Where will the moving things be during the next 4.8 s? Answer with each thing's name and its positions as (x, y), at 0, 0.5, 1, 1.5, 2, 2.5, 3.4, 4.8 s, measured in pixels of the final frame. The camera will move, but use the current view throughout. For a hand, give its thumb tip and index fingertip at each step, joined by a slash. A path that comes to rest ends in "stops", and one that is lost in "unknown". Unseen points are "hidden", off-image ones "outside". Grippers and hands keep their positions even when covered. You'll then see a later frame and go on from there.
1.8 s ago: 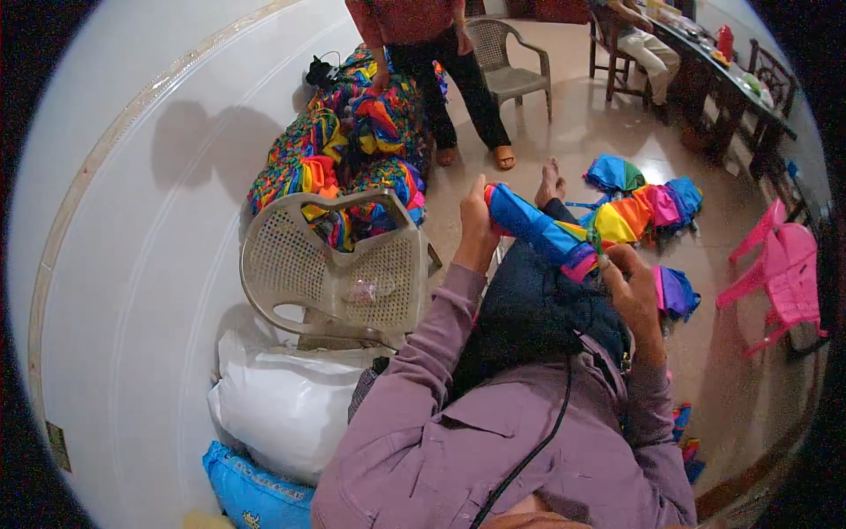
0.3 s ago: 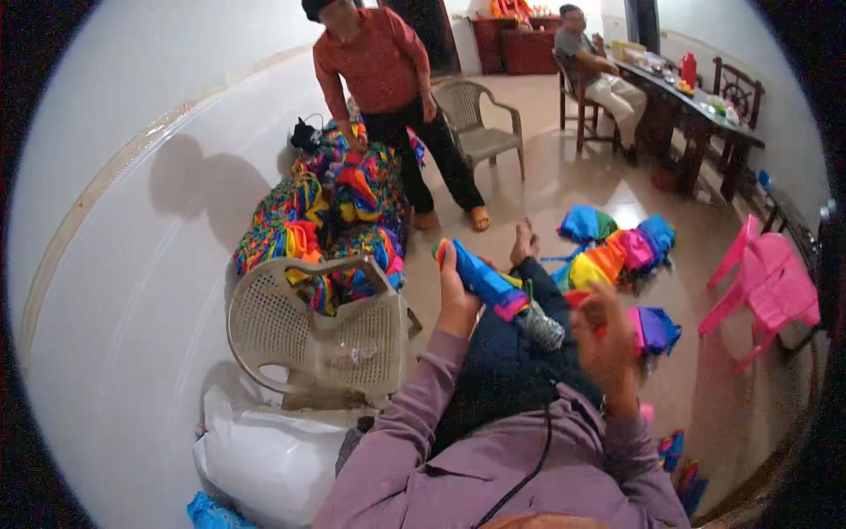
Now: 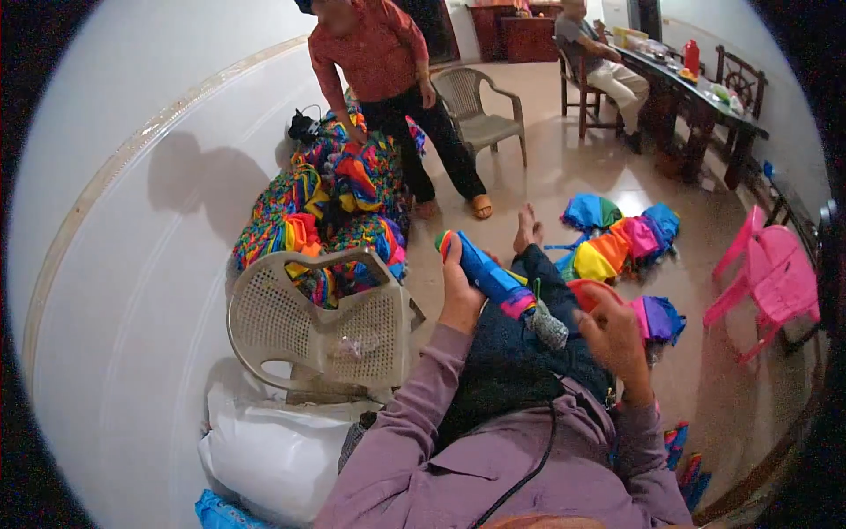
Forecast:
left hand: (453, 236)/(476, 248) (454, 235)/(478, 246) (460, 232)/(481, 245) (452, 233)/(477, 244) (453, 231)/(476, 240) (455, 231)/(475, 240) (453, 233)/(471, 246) (438, 232)/(461, 239)
right hand: (579, 317)/(591, 287) (543, 337)/(550, 307) (535, 339)/(546, 319) (535, 348)/(538, 338) (535, 340)/(536, 348) (533, 343)/(543, 336) (533, 344)/(544, 311) (530, 342)/(542, 320)

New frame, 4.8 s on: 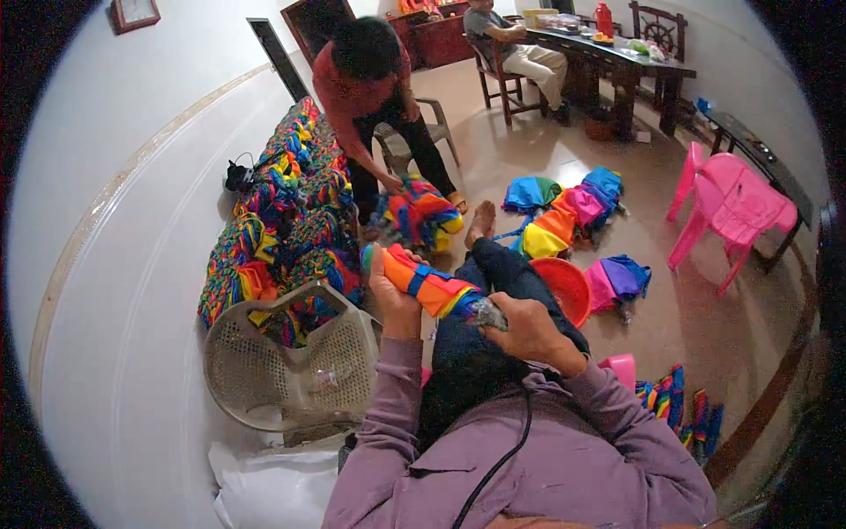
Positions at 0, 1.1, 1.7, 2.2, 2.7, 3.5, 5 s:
left hand: (372, 248)/(395, 249) (375, 245)/(396, 249) (369, 243)/(388, 248) (365, 245)/(380, 249) (367, 244)/(381, 247) (358, 245)/(372, 247) (353, 248)/(372, 250)
right hand: (484, 329)/(491, 305) (489, 334)/(495, 324) (485, 332)/(496, 318) (485, 334)/(494, 320) (491, 336)/(498, 329) (488, 333)/(494, 327) (492, 334)/(494, 318)

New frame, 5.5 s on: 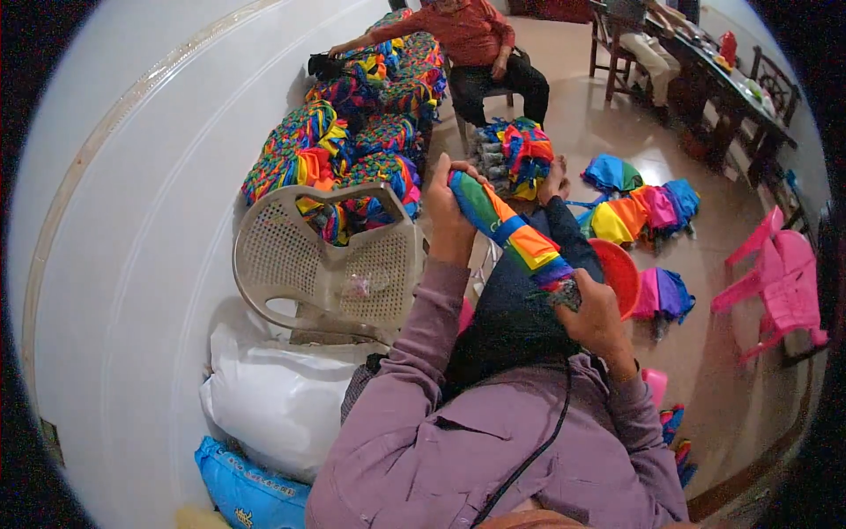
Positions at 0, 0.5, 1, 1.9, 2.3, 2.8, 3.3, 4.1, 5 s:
right hand: (557, 303)/(574, 286) (557, 310)/(552, 300) (556, 309)/(550, 301) (557, 305)/(556, 296) (562, 291)/(573, 266) stops

